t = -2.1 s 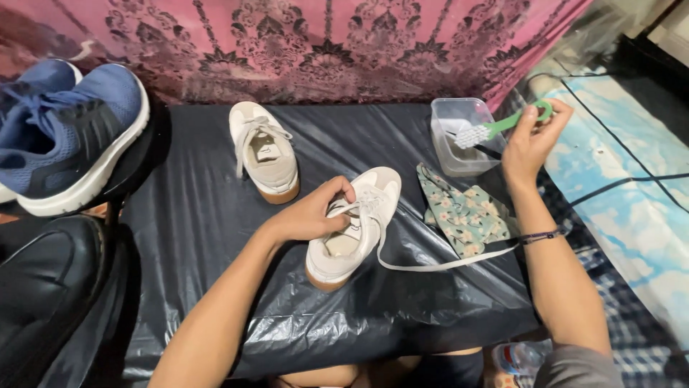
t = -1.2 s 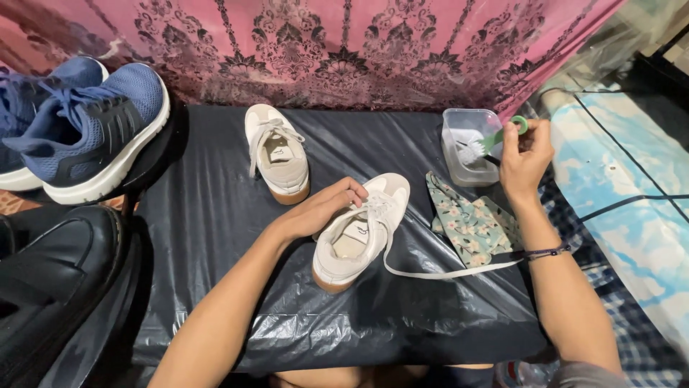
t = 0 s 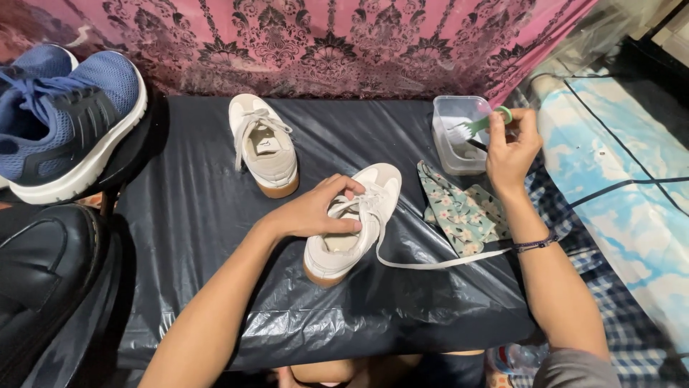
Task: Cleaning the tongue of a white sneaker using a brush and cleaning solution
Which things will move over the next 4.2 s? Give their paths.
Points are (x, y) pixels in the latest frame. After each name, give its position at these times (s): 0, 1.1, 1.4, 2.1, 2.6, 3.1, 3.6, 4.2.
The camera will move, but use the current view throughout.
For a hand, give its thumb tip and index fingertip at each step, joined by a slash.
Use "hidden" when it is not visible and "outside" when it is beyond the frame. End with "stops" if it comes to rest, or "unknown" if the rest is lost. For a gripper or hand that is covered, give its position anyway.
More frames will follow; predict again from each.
green scrub brush with white bristles: (481, 124) (419, 148) (395, 189) (358, 234) (375, 219) (372, 241) (375, 234) (375, 245)
left hand: (357, 232)/(358, 197) (342, 217)/(344, 197) (343, 212)/(340, 201) (346, 210)/(344, 205) (357, 213)/(357, 207) (350, 213)/(356, 204) (356, 212)/(358, 206) (359, 210)/(359, 207)
right hand: (498, 111)/(502, 119) (461, 117)/(461, 121) (420, 168)/(435, 169) (353, 223)/(383, 231) (356, 213)/(373, 189) (347, 256)/(382, 242) (353, 244)/(386, 238) (350, 259)/(383, 252)

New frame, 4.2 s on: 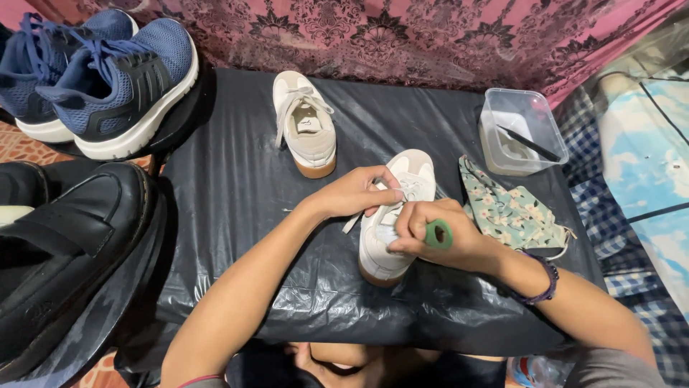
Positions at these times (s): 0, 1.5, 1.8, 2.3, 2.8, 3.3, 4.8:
green scrub brush with white bristles: (418, 234) (425, 198) (418, 201) (421, 197) (429, 178) (413, 195) (432, 169)
left hand: (399, 197)/(398, 194) (374, 203)/(391, 209) (380, 210)/(387, 207) (382, 215)/(385, 205) (382, 216)/(386, 205) (379, 220)/(398, 178) (381, 218)/(395, 186)
right hand: (390, 245)/(425, 242) (421, 199)/(426, 188) (406, 211)/(416, 201) (414, 196)/(426, 194) (431, 166)/(444, 169) (412, 174)/(421, 177) (440, 143)/(458, 140)

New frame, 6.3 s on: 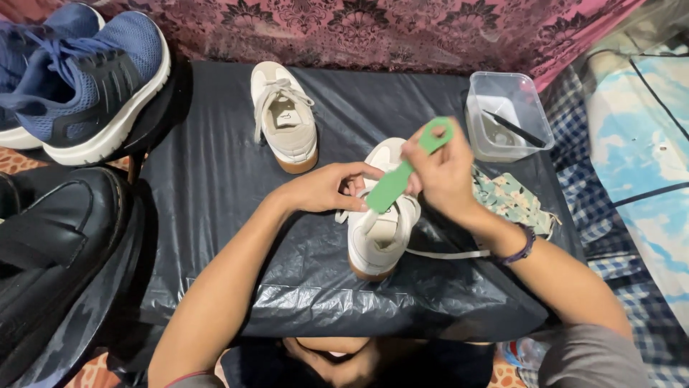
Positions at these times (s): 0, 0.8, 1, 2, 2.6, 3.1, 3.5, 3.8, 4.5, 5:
green scrub brush with white bristles: (408, 166) (412, 167) (403, 166) (396, 186) (407, 177) (403, 164) (410, 146) (393, 171) (391, 177) (415, 147)
left hand: (364, 211)/(380, 178) (364, 210)/(378, 180) (363, 210)/(378, 179) (365, 212)/(379, 179) (362, 207)/(379, 180) (350, 227)/(377, 177) (355, 238)/(374, 159) (352, 240)/(375, 152) (351, 242)/(384, 171) (351, 240)/(373, 155)
right hand: (408, 141)/(415, 139) (412, 147)/(421, 140) (400, 152)/(409, 144) (387, 175)/(398, 160) (402, 161)/(414, 150) (397, 150)/(410, 138) (413, 129)/(423, 119) (390, 150)/(403, 143) (385, 159)/(400, 149) (419, 122)/(430, 118)

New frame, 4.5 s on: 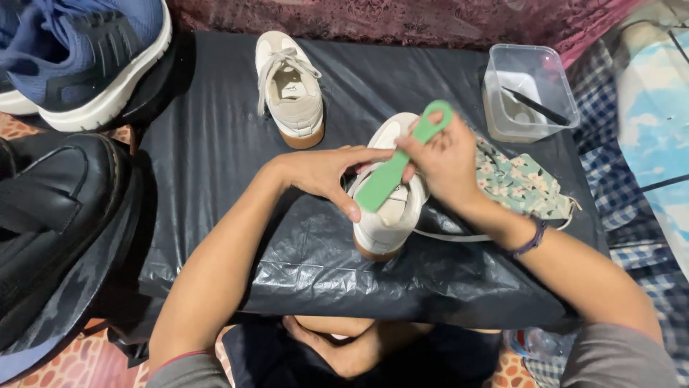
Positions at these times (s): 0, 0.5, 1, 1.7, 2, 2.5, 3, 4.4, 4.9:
green scrub brush with white bristles: (403, 157) (430, 127) (406, 155) (415, 137) (411, 147) (433, 126) (407, 156) (443, 148) (422, 170)
left hand: (357, 224)/(396, 151) (358, 222)/(385, 134) (355, 223)/(384, 137) (353, 225)/(386, 141) (354, 224)/(385, 142) (352, 227)/(387, 141) (354, 227)/(385, 143) (378, 177)/(390, 164) (375, 175)/(378, 170)
right hand: (397, 138)/(414, 128) (436, 99)/(448, 95) (402, 135)/(415, 118) (418, 111)/(432, 108) (409, 124)/(425, 119) (440, 96)/(452, 96) (407, 132)/(421, 123) (462, 121)/(487, 112) (435, 174)/(434, 157)

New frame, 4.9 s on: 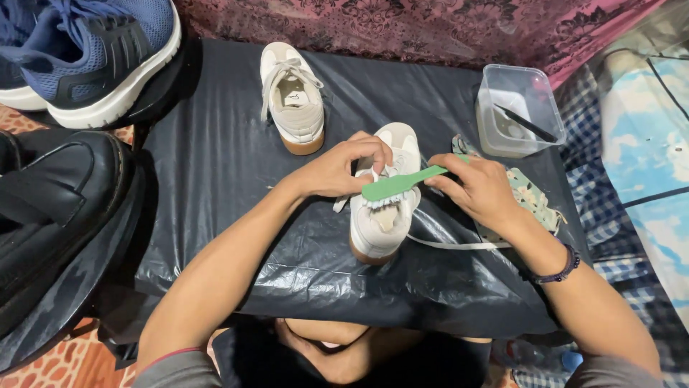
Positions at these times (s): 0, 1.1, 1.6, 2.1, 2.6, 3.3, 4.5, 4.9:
green scrub brush with white bristles: (418, 177) (426, 203) (414, 193) (405, 190) (404, 200) (504, 108) (446, 193) (418, 150)
white sneaker with untied laces: (385, 194) (382, 195) (380, 193) (381, 190) (383, 190) (368, 192) (359, 235) (367, 251)
left hand: (373, 181)/(376, 175) (362, 172)/(370, 188) (359, 175)/(382, 191) (373, 165)/(372, 182) (378, 163)/(366, 181) (402, 195)/(396, 190) (426, 235)/(429, 232) (397, 181)/(386, 182)
right hand: (430, 180)/(430, 164) (413, 212)/(411, 169) (406, 203)/(396, 169) (408, 193)/(393, 178) (409, 205)/(394, 193) (516, 123)/(514, 98) (431, 222)/(449, 191) (414, 172)/(419, 137)

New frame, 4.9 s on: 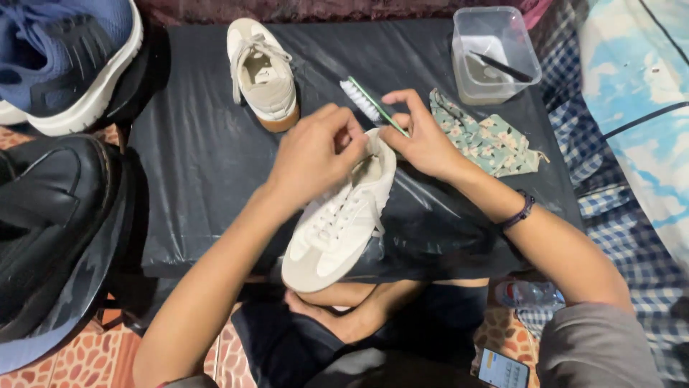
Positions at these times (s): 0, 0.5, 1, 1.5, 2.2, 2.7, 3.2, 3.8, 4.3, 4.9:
green scrub brush with white bristles: (383, 112) (408, 75) (401, 112) (398, 163) (373, 145) (379, 124) (373, 154) (382, 131) (385, 120) (386, 122)
white sneaker with untied laces: (342, 216) (334, 219) (380, 207) (372, 213) (370, 220) stops
left hand: (360, 144)/(350, 146) (372, 147)/(371, 146) (377, 135)/(384, 131) (374, 142)/(365, 154) (347, 189)/(371, 162) (350, 183)/(370, 160) (348, 189)/(376, 156) (344, 179)/(374, 160) (349, 179)/(371, 158) (351, 179)/(375, 155)
right hand: (382, 134)/(383, 99) (415, 87)/(399, 59) (400, 120)/(396, 104) (411, 167)/(404, 155) (390, 130)/(393, 133) (393, 108)/(398, 102) (381, 150)/(392, 141) (391, 127)/(400, 113) (392, 114)/(398, 98) (390, 122)/(411, 101)

